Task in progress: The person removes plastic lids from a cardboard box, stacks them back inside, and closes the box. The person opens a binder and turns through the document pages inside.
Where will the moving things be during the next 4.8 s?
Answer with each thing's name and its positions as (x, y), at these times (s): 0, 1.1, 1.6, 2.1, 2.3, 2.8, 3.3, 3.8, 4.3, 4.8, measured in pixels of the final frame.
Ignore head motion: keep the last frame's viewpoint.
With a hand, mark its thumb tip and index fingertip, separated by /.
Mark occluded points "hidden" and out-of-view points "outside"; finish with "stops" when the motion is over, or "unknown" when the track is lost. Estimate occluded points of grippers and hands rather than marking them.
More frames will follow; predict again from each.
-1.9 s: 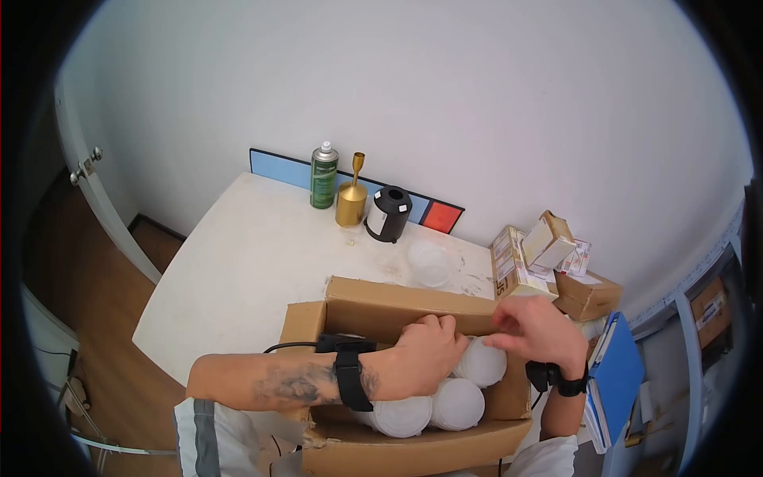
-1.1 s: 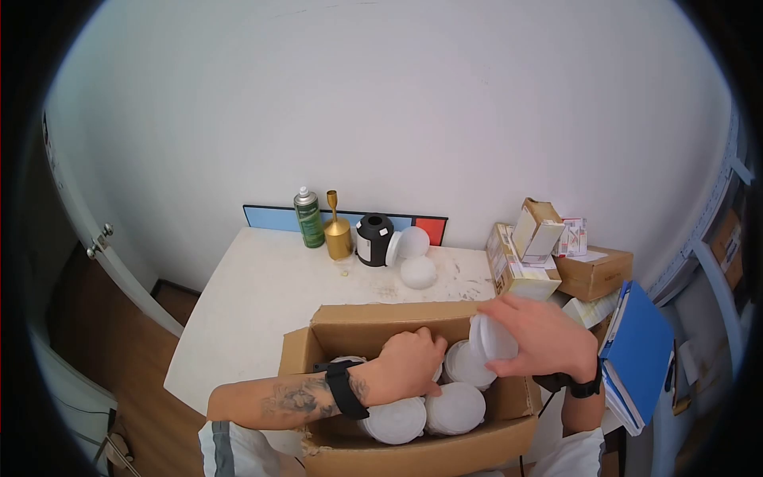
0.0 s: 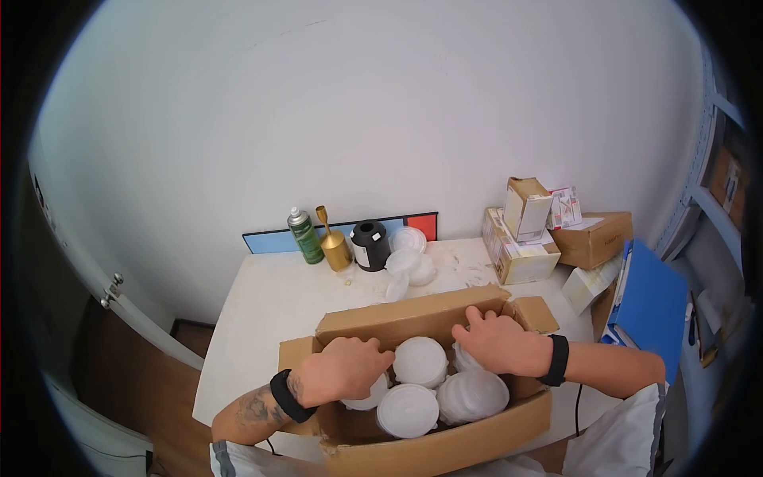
round plastic lid: hidden (461, 399) (478, 339) hidden hidden hidden hidden hidden hidden hidden
round plastic lid: hidden (419, 407) (419, 408) (429, 285) hidden hidden hidden hidden hidden hidden
round plastic lid: hidden hidden (464, 395) (464, 398) (467, 396) (462, 296) hidden hidden hidden hidden
round plastic lid: hidden hidden hidden (419, 407) (419, 408) (414, 411) (438, 318) (436, 321) (436, 321) hidden
round plastic lid: hidden hidden hidden hidden hidden (462, 396) (460, 398) (461, 395) (461, 266) hidden
round plastic lid: hidden hidden hidden hidden hidden hidden (410, 412) (411, 414) (416, 412) (402, 249)
left hand: (363, 391)/(378, 362) (357, 286)/(340, 254) (420, 406)/(426, 378) (401, 322)/(393, 284) (429, 406)/(432, 374) (405, 415)/(409, 387) (399, 324)/(381, 300) (414, 422)/(399, 398) (420, 415)/(411, 392) (386, 287)/(366, 260)
right hand: (484, 351)/(470, 334) (476, 412)/(467, 384) (491, 357)/(499, 321) (471, 413)/(460, 388) (477, 398)/(463, 374) (472, 302)/(480, 273) (463, 405)/(449, 385) (477, 389)/(474, 375) (471, 284)/(486, 266) (462, 336)/(470, 310)

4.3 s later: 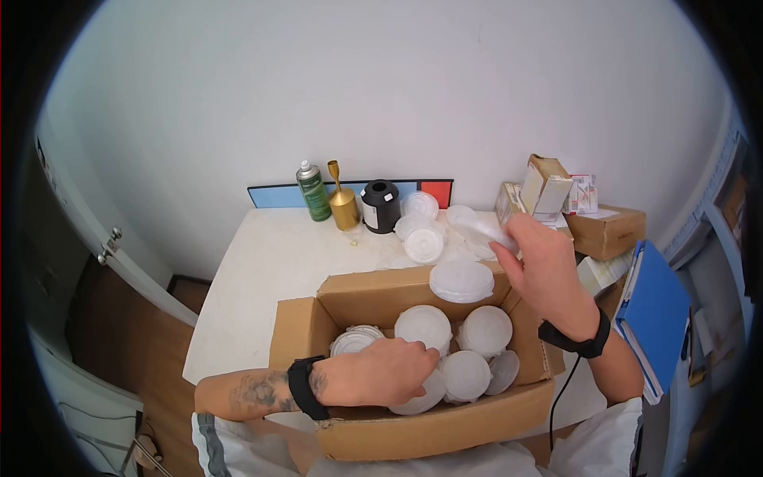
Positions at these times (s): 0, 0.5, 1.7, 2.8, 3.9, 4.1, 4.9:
round plastic lid: (416, 386) (421, 207) hidden hidden hidden hidden hidden
round plastic lid: hidden hidden hidden (417, 386) (420, 389) (426, 390) (418, 269)
round plastic lid: hidden hidden hidden (426, 333) (427, 342) (425, 342) (470, 315)
left hand: (422, 391)/(414, 364) (402, 246)/(383, 214) (358, 365)/(362, 359) (410, 410)/(404, 378) (404, 390)/(419, 363) (410, 392)/(433, 362) (401, 293)/(397, 241)
right hand: (493, 253)/(511, 236) (474, 309)/(484, 282) (468, 313)/(491, 289) (439, 334)/(451, 312) (446, 339)/(442, 324) (446, 342)/(443, 325) (491, 319)/(508, 311)

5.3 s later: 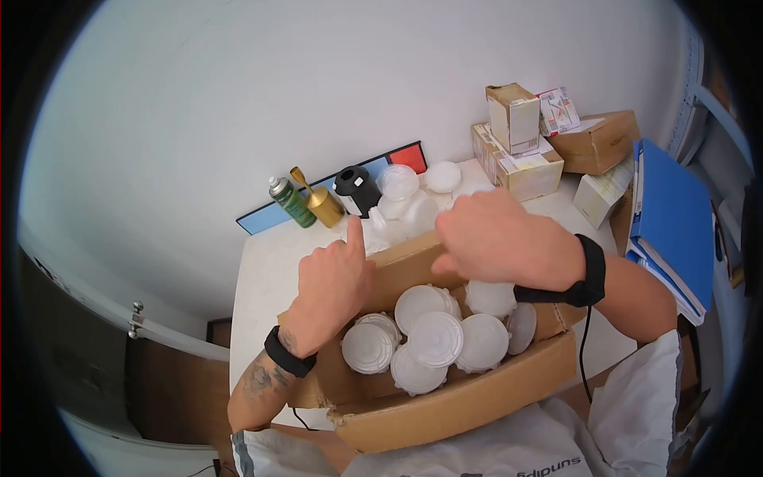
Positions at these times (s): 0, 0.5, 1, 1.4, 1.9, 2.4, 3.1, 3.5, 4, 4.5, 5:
round plastic lid: (435, 339) (452, 350) hidden hidden hidden hidden hidden hidden hidden hidden hidden
round plastic lid: (422, 310) (413, 317) (409, 321) hidden hidden hidden hidden hidden hidden hidden hidden
round plastic lid: hidden hidden (477, 344) (473, 348) (401, 212) hidden hidden hidden hidden hidden hidden
round plastic lid: hidden hidden (422, 365) (416, 366) (419, 369) (389, 243) hidden hidden hidden hidden hidden
round plastic lid: hidden hidden hidden hidden (473, 345) (474, 346) (446, 329) hidden hidden hidden hidden
round plastic lid: hidden hidden hidden hidden hidden hidden hidden (432, 316) (427, 317) (396, 224) hidden
round plastic lid: hidden hidden hidden hidden hidden hidden hidden (423, 369) (423, 369) (422, 370) (391, 231)
left hand: (362, 271)/(350, 227) (416, 317)/(433, 292) (392, 323)/(389, 305) (414, 349)/(399, 329) (425, 382)/(412, 356) (383, 278)/(363, 259) (371, 358)/(376, 335) (357, 331)/(365, 311) (393, 364)/(381, 339) (422, 376)/(413, 350) (363, 251)/(343, 239)
right hand: (439, 268)/(471, 241) (458, 356)/(453, 324) (477, 352)/(478, 335) (476, 345)/(469, 341) (436, 211)/(469, 177) (490, 352)/(485, 334) (453, 319)/(465, 291) (464, 294)/(486, 267) (441, 309)/(435, 303) (416, 212)/(439, 196) (484, 302)/(482, 295)

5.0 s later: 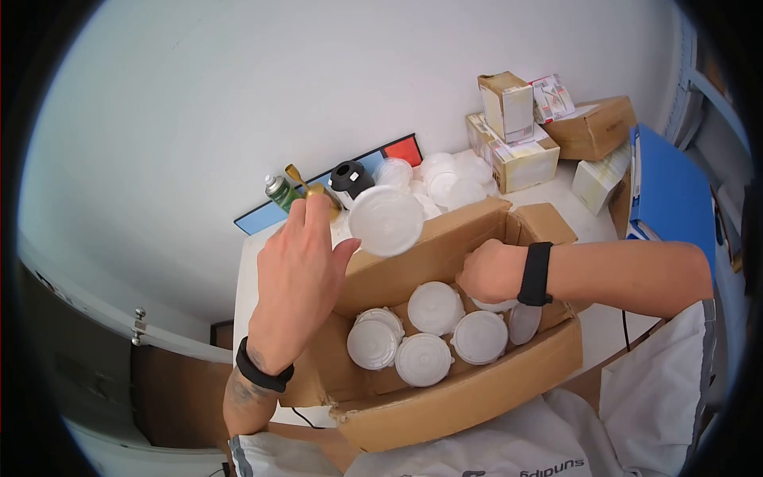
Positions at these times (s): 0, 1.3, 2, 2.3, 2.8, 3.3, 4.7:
round plastic lid: hidden (479, 344) (444, 300) hidden hidden hidden hidden
round plastic lid: hidden hidden hidden (490, 290) (497, 297) (434, 203) hidden
left hand: (360, 243)/(339, 231) (342, 242)/(327, 230) (421, 381)/(420, 352) (429, 384)/(430, 359) (421, 310)/(413, 285) (421, 327)/(431, 296) (423, 373)/(421, 364)
right hand: (485, 291)/(482, 284) (485, 322)/(483, 316) (449, 286)/(444, 253) (484, 289)/(482, 263) (484, 291)/(482, 286) (456, 209)/(475, 189) (436, 212)/(466, 190)

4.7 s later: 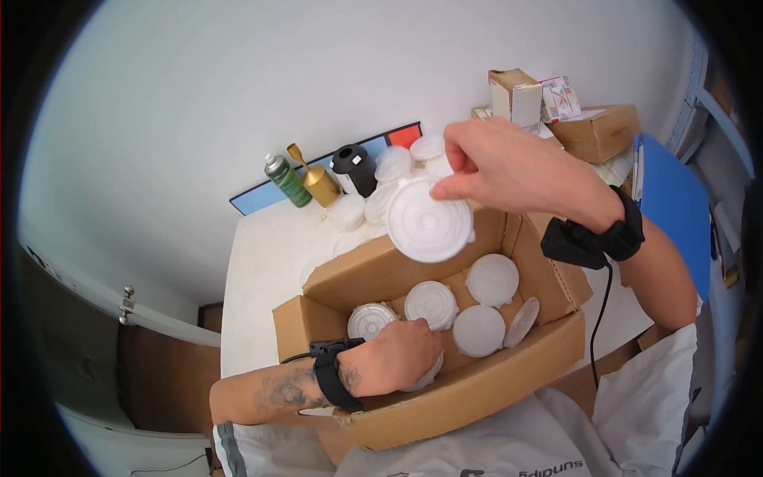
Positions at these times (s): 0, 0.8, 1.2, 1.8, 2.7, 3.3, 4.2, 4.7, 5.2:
round plastic lid: (492, 279) (484, 285) (479, 288) hidden hidden hidden hidden hidden hidden
round plastic lid: (430, 305) (432, 308) (426, 309) (419, 196) hidden hidden hidden hidden hidden
round plastic lid: hidden hidden hidden hidden (492, 283) (418, 166) hidden hidden hidden
round plastic lid: hidden hidden hidden hidden hidden (427, 312) (429, 310) (410, 204) hidden
round plastic lid: hidden hidden hidden hidden hidden (493, 284) (511, 307) (514, 310) (481, 270)
round plastic lid: hidden hidden hidden hidden hidden hidden hidden (369, 324) (390, 277)
left hand: (418, 362)/(417, 353) (430, 308)/(429, 285) (426, 310)/(434, 283) (368, 186)/(351, 166) (425, 313)/(438, 286) (434, 296)/(428, 295) (432, 303)/(436, 290) (381, 206)/(367, 180) (393, 330)/(394, 325)
right hand: (446, 194)/(478, 175) (483, 290)/(475, 280) (480, 263)/(479, 246) (501, 257)/(514, 237) (503, 307)/(497, 299) (452, 196)/(481, 164) (501, 294)/(495, 285) (511, 313)/(503, 299) (485, 248)/(483, 231)

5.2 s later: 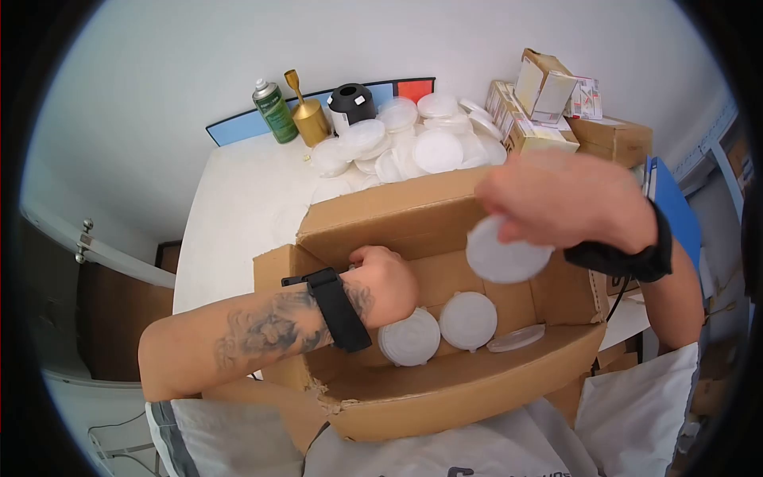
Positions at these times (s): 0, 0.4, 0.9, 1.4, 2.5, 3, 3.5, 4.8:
open cardboard box: (447, 304) (447, 304) (447, 304) (447, 304) (447, 304) (447, 304) (447, 304) (461, 321)
round plastic lid: (415, 237) (442, 192) (471, 145) hidden hidden hidden hidden hidden
round plastic lid: (469, 321) (469, 321) (473, 322) (438, 110) hidden hidden hidden hidden
round plastic lid: (516, 337) (516, 337) (516, 337) (516, 337) (516, 337) (516, 337) (474, 346) hidden
round plastic lid: hidden hidden hidden hidden (479, 395) (511, 262) hidden hidden
round plastic lid: hidden hidden hidden (372, 290) (370, 277) (370, 320) hidden hidden
round plastic lid: hidden hidden hidden hidden (430, 340) (430, 340) (430, 340) (458, 349)
left hand: (376, 297)/(378, 291) (360, 318)/(366, 305) (416, 266)/(403, 256) (412, 338)/(414, 334) (393, 297)/(400, 277) (389, 284)/(383, 272) (468, 286)/(458, 251) (393, 255)/(407, 209)
right hand: (516, 224)/(516, 205) (470, 303)/(468, 285) (470, 306)/(467, 294) (531, 169)/(554, 151) (474, 398)/(471, 387) (525, 259)/(537, 242) (496, 342)/(476, 313) (467, 330)/(453, 313)

